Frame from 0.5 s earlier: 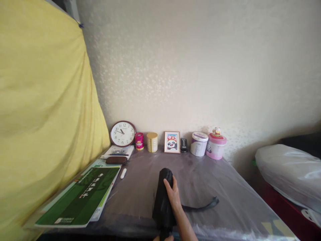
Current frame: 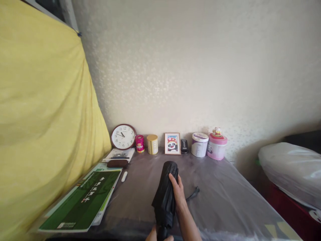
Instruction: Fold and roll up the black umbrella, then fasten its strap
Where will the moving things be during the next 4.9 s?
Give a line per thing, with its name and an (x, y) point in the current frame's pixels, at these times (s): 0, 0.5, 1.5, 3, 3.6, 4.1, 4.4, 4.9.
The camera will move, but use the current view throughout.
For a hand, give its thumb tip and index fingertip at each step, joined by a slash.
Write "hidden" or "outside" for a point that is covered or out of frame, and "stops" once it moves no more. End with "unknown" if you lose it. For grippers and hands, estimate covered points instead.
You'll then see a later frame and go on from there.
right hand: (172, 174)/(172, 171) (172, 176)/(172, 174) (174, 180)/(170, 179) (171, 182)/(173, 180) (170, 182)/(171, 182) (172, 185)/(167, 186) (168, 187)/(169, 184) (170, 189)/(172, 185)

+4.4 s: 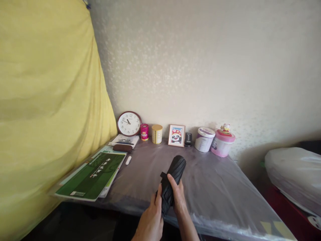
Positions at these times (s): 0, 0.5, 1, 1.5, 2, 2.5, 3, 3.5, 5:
black folding umbrella: (171, 184) (170, 183) (167, 184) (167, 182) (166, 183) (162, 187) (164, 184) (159, 183) (169, 177)
left hand: (158, 219)/(160, 187) (166, 201)/(161, 179) (160, 202)/(163, 183) (159, 203)/(165, 186) (159, 205)/(161, 185) (152, 212)/(154, 187) (148, 212)/(156, 188) (144, 198)/(144, 184) (152, 197)/(152, 190)
right hand: (170, 175)/(171, 173) (172, 177)/(174, 174) (171, 182)/(169, 179) (170, 185)/(168, 185) (164, 180)/(162, 178) (167, 175)/(163, 173) (172, 180)/(168, 177) (191, 185)/(188, 184) (192, 184)/(189, 183)

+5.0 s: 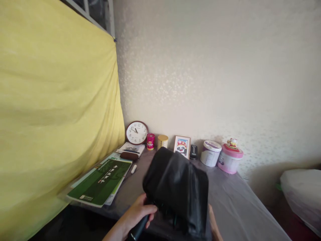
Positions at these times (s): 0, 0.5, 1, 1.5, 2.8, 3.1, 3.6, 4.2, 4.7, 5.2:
black folding umbrella: (174, 189) (174, 194) (178, 197) (181, 202) (180, 204) (181, 204) (182, 205) (183, 205) (187, 207) (186, 206)
left hand: (156, 208)/(157, 202) (162, 214)/(162, 208) (164, 219)/(167, 199) (164, 222)/(166, 200) (167, 230)/(170, 209) (168, 234)/(174, 201) (165, 234)/(172, 201) (167, 235)/(175, 203) (166, 235)/(176, 202) (168, 237)/(175, 202)

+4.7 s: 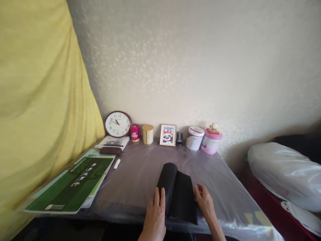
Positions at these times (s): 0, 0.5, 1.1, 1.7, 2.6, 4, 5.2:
left hand: (153, 222)/(163, 189) (156, 222)/(162, 189) (158, 220)/(160, 195) (161, 210)/(164, 193) (160, 213)/(161, 189) (155, 213)/(156, 186) (157, 217)/(158, 189)
right hand: (195, 186)/(195, 184) (185, 184)/(186, 182) (161, 175)/(162, 173) (158, 177)/(155, 180) (162, 174)/(159, 176) (189, 181)/(186, 184) (163, 166)/(163, 166)

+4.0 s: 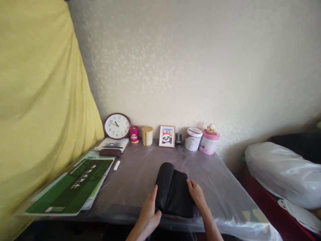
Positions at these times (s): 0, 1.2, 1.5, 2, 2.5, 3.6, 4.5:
left hand: (155, 213)/(156, 186) (157, 217)/(158, 190) (157, 213)/(157, 194) (159, 210)/(158, 194) (159, 216)/(159, 191) (155, 215)/(154, 188) (154, 216)/(154, 188)
right hand: (188, 181)/(185, 184) (163, 167)/(163, 167) (162, 171)/(161, 169) (155, 187)/(151, 188) (158, 182)/(153, 181) (186, 176)/(184, 177) (183, 171)/(182, 178)

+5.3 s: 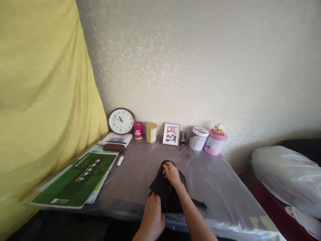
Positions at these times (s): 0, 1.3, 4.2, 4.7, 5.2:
left hand: (158, 215)/(160, 191) (155, 217)/(160, 187) (156, 208)/(153, 184) (155, 209)/(152, 186) (156, 210)/(153, 190)
right hand: (165, 165)/(164, 165) (167, 164)/(163, 162) (183, 177)/(184, 177) (167, 166)/(166, 166) (158, 170)/(159, 167)

